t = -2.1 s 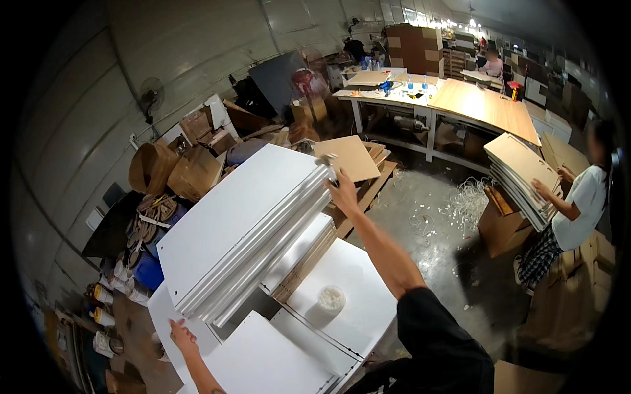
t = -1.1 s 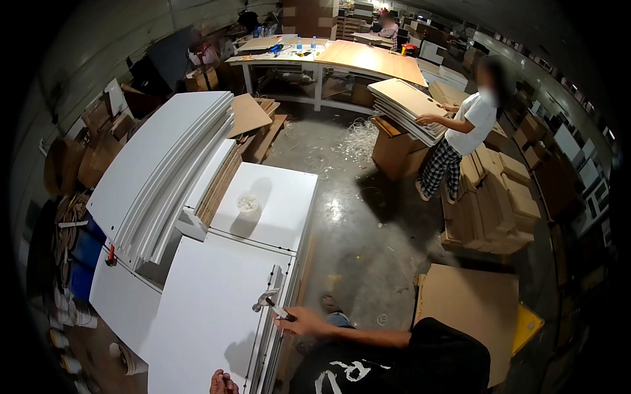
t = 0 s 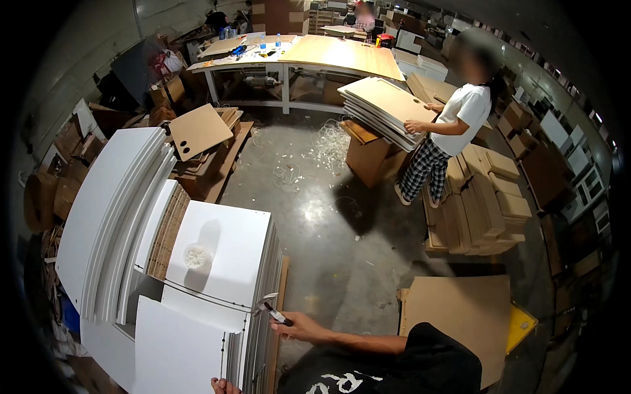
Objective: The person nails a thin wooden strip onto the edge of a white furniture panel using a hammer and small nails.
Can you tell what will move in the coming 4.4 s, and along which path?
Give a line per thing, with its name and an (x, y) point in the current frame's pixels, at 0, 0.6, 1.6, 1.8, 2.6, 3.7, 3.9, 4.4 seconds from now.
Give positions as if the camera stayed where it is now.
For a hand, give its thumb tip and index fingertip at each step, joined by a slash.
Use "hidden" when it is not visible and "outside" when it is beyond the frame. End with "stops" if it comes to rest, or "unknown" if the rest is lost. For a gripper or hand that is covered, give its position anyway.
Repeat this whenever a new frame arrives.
claw hammer with black and white handle: (274, 312) (276, 302) (285, 303) (278, 311) (255, 341) (257, 342) (256, 345) (260, 360)
left hand: (214, 383)/(218, 385) (223, 376)/(225, 376) (235, 389)/(236, 385) outside outside outside outside outside
right hand: (273, 326)/(273, 327) (274, 315)/(275, 315) (283, 317)/(283, 316) (277, 320)/(277, 317) (267, 359)/(266, 355) (258, 357)/(258, 353) (258, 361)/(259, 357) (263, 371)/(261, 368)

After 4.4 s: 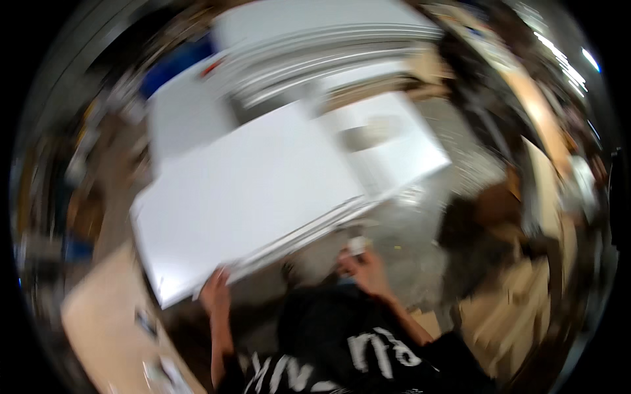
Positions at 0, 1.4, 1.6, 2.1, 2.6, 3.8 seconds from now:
claw hammer with black and white handle: (356, 245) (342, 244) (341, 243) (276, 254) (261, 256) (312, 247)
left hand: (222, 274)/(221, 269) (242, 267)/(236, 262) (244, 268)/(235, 262) (227, 290)/(230, 287) (225, 309)/(238, 311) (253, 262)/(246, 259)
right hand: (348, 256)/(345, 252) (331, 257)/(332, 252) (329, 257)/(331, 251) (279, 266)/(277, 256) (264, 268)/(267, 258) (313, 260)/(330, 264)

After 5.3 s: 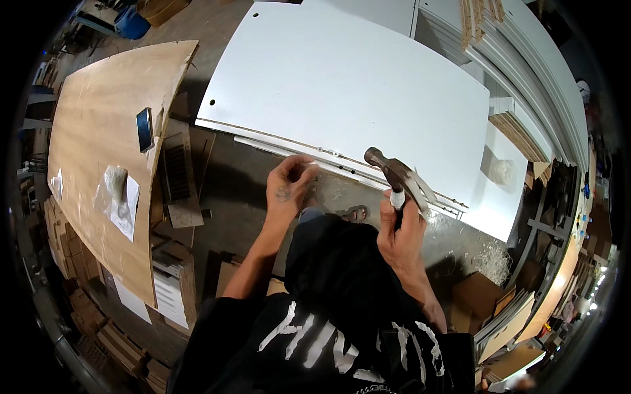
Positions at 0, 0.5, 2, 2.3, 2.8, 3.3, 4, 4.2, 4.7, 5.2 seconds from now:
claw hammer with black and white handle: (397, 190) (355, 166) (462, 262) (462, 255) (464, 250) (453, 215) (457, 218) (466, 252) (486, 277) (485, 274)
left hand: (318, 173)/(315, 165) (273, 187)/(280, 192) (419, 175)/(417, 169) (419, 175)/(414, 168) (418, 187)/(421, 177) (414, 202)/(418, 169) (428, 202)/(439, 179) (423, 219)/(439, 196) (485, 152)/(487, 141) (484, 156)/(487, 147)
right hand: (379, 201)/(387, 191) (358, 182)/(368, 182) (458, 267)/(453, 271) (458, 261)/(452, 266) (458, 256)/(456, 255) (452, 230)/(460, 221) (454, 231)/(457, 237) (460, 257)/(456, 264) (484, 277)/(479, 280) (484, 274)/(477, 277)

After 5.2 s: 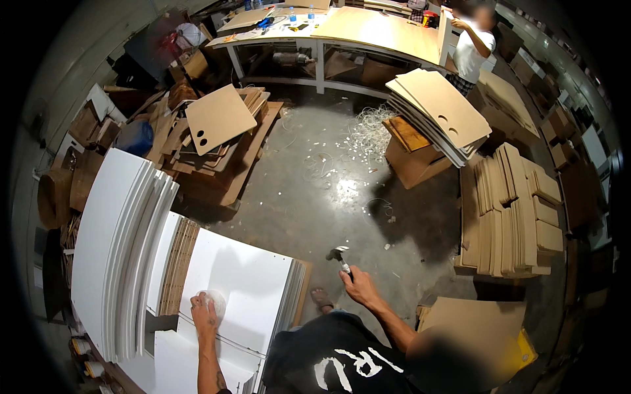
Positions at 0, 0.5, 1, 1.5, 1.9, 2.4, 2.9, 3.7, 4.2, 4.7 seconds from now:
claw hammer with black and white handle: (344, 265) (333, 269) (345, 267) (308, 267) (258, 324) (270, 328) (283, 357) (288, 343) (285, 339) (282, 341)
handful of small nails: hidden hidden hidden (191, 336) (210, 389) outside outside hidden hidden hidden
left hand: (211, 303)/(203, 295) (216, 310)/(213, 306) (212, 292)/(213, 297) (177, 331)/(183, 333) outside outside outside (240, 384)/(238, 380) (252, 381)/(243, 379) (249, 379)/(239, 379)
right hand: (342, 273)/(348, 275) (332, 277)/(339, 279) (342, 275)/(353, 279) (305, 278)/(312, 281) (274, 336)/(266, 329) (286, 350)/(282, 336) (290, 374)/(285, 365) (283, 352)/(286, 352) (280, 350)/(284, 348) (277, 351)/(283, 350)

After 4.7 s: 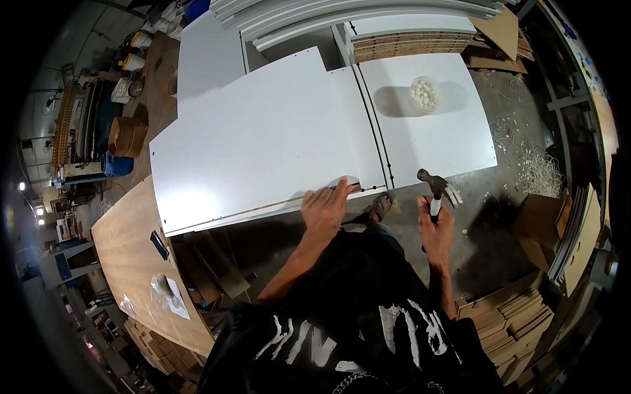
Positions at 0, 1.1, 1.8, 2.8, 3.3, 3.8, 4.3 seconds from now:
claw hammer with black and white handle: (436, 201) (390, 202) (376, 195) (402, 174) (420, 171) (430, 157) (532, 18)
white furniture panel: (251, 141) (251, 141) (251, 141) (239, 153) (264, 180) (261, 164) outside
left hand: (350, 188)/(344, 177) (318, 195)/(320, 190) (267, 216)/(275, 229) (175, 246)/(172, 237) (178, 252)/(189, 260) (177, 266)/(187, 265) (168, 92)/(179, 109)
right hand: (421, 202)/(419, 205) (380, 213)/(388, 203) (377, 210)/(386, 204) (389, 183)/(392, 172) (403, 177)/(406, 175) (412, 161)/(418, 151) (523, 23)/(521, 19)

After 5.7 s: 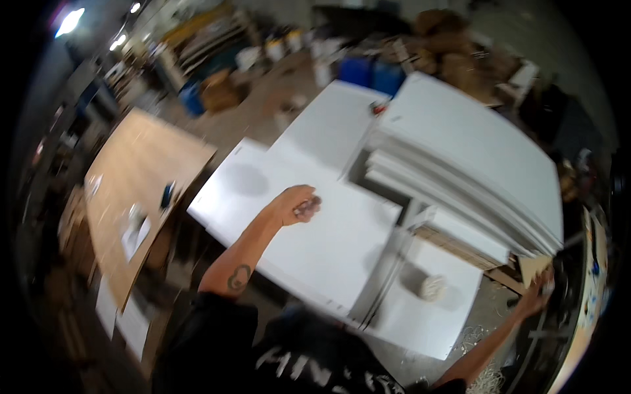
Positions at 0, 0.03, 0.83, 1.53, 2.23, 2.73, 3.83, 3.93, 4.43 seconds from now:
claw hammer with black and white handle: (543, 290) (531, 301) (329, 304) (337, 305) (252, 267) (269, 267) (262, 252) (263, 255) (273, 246)
handful of small nails: (306, 206) (295, 218) (244, 254) hidden hidden hidden hidden hidden hidden
left hand: (311, 189)/(312, 203) (301, 201)/(302, 212) (244, 255)/(249, 257) (259, 265)/(267, 255) (221, 271)/(227, 274) (213, 267)/(219, 274) (210, 273)/(216, 277) (210, 272)/(215, 276) (215, 273)/(221, 275)
right hand: (537, 279)/(543, 272) (529, 290)/(534, 283) (318, 297)/(323, 292) (326, 298)/(331, 294) (248, 271)/(253, 261) (265, 277)/(273, 270) (268, 266)/(272, 256) (270, 266)/(273, 257) (272, 258)/(274, 252)

